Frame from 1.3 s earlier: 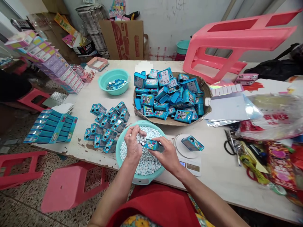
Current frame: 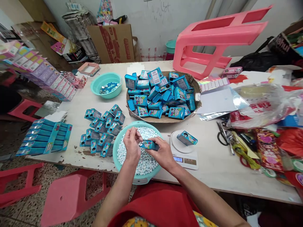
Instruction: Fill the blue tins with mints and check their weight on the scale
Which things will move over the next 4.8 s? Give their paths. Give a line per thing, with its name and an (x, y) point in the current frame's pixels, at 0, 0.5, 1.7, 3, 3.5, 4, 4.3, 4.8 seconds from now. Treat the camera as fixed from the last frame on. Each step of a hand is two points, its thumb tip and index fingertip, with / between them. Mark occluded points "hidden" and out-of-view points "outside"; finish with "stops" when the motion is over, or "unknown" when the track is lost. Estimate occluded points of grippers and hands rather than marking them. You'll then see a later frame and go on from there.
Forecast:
blue mint tin: (149, 145) (151, 146) (209, 147) (187, 141) (187, 141) (187, 141) (187, 141) (183, 137)
blue mint tin: (187, 139) (187, 139) (185, 130) (158, 147) (136, 148) (84, 158) (85, 154) (87, 153)
left hand: (136, 127)/(138, 130) (141, 128)/(143, 130) (185, 134)/(187, 128) (141, 140)/(143, 138) (132, 155)/(130, 143) (99, 146)/(93, 142) (93, 149)/(83, 150) (152, 136)/(152, 133)
right hand: (147, 148)/(147, 141) (149, 150)/(150, 142) (211, 151)/(215, 146) (159, 154)/(160, 146) (146, 157)/(148, 139) (205, 140)/(208, 136) (203, 148)/(205, 143) (184, 141)/(187, 136)

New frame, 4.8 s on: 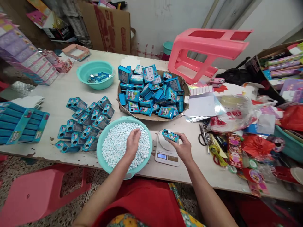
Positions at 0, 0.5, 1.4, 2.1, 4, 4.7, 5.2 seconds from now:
blue mint tin: (170, 136) (144, 138) (173, 141) (173, 141) (164, 138) (174, 140) (174, 140)
handful of white mints: hidden (135, 137) (131, 137) (142, 137) (148, 135) (137, 135) (132, 136)
left hand: (141, 132)/(141, 130) (132, 129)/(134, 129) (131, 131)/(133, 132) (146, 133)/(146, 132) (149, 128)/(149, 129) (139, 128)/(141, 128) (133, 128)/(135, 131)
right hand: (171, 139)/(174, 135) (143, 141)/(142, 135) (175, 146)/(180, 137) (193, 157)/(192, 155) (166, 144)/(167, 137) (187, 145)/(188, 140) (195, 150)/(192, 149)

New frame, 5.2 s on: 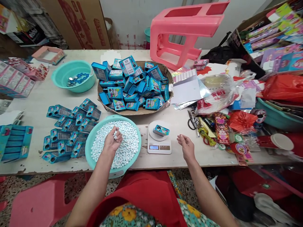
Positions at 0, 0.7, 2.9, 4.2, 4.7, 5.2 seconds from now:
blue mint tin: (161, 131) (162, 132) (37, 152) stops
blue mint tin: hidden hidden (115, 96) (117, 148) (121, 143) (118, 145)
handful of white mints: (116, 135) hidden hidden hidden (99, 140) (101, 142)
left hand: (117, 127)/(118, 129) (116, 129)/(118, 132) (67, 149)/(67, 145) unknown
right hand: (181, 136)/(180, 136) (161, 136)/(165, 128) (112, 103)/(117, 96) (115, 158)/(114, 142) (121, 149)/(123, 140) (118, 150)/(117, 142)

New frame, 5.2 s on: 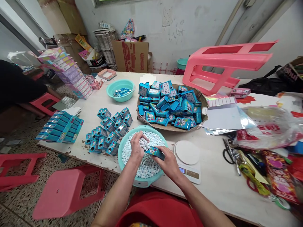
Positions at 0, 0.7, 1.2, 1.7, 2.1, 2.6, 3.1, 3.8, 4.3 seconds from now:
blue mint tin: (154, 152) (152, 148) (153, 148) (159, 145) (162, 145) (154, 150) (153, 149) stops
left hand: (143, 133)/(144, 137) (141, 129)/(143, 135) (139, 127)/(142, 130) (142, 127)/(143, 128) (151, 146)/(150, 143) (141, 134)/(140, 136) (139, 131)/(139, 133) (138, 128)/(139, 134) (138, 126)/(141, 134)
right hand: (154, 156)/(154, 148) (153, 153)/(153, 145) (152, 151)/(152, 143) (161, 150)/(161, 142) (165, 149)/(166, 142) (156, 154)/(156, 147) (153, 152)/(153, 145) stops

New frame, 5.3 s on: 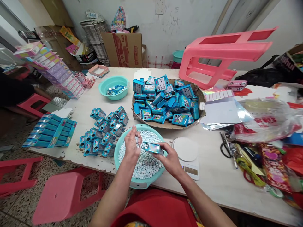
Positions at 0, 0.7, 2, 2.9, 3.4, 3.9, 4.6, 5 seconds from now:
blue mint tin: (151, 148) (149, 147) (189, 147) stops
blue mint tin: hidden hidden (186, 117) (191, 151) (205, 173) (195, 159) (150, 153) (149, 152)
left hand: (137, 126)/(138, 135) (135, 127)/(137, 136) (192, 123)/(180, 113) (158, 158)/(158, 150) (145, 141)/(145, 142) unknown
right hand: (153, 153)/(154, 146) (152, 149)/(151, 143) (195, 152)/(202, 144) (198, 150)/(194, 143) (225, 166)/(195, 155) (206, 156)/(187, 146) (148, 157)/(146, 147) (147, 157)/(146, 148)

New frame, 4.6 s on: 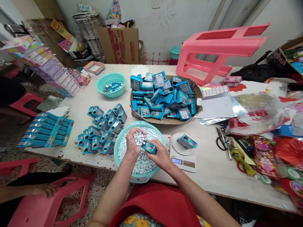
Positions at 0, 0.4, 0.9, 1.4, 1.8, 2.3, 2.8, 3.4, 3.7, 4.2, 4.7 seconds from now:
blue mint tin: (150, 148) (148, 147) (149, 145) (148, 144) (150, 145) (159, 146) (150, 149) (151, 147) (151, 149) (147, 146) (214, 155)
left hand: (136, 127)/(138, 132) (138, 127)/(139, 133) (140, 127)/(140, 132) (138, 127)/(140, 130) (130, 129)/(134, 130) (145, 141)/(143, 143) unknown
right hand: (148, 152)/(145, 142) (146, 152)/(146, 143) (147, 149)/(147, 141) (146, 149)/(146, 140) (150, 149)/(151, 141) (157, 150)/(158, 143) (148, 153)/(149, 144) (149, 151)/(149, 143) (151, 152)/(149, 144) (147, 150)/(147, 142) (211, 159)/(217, 152)

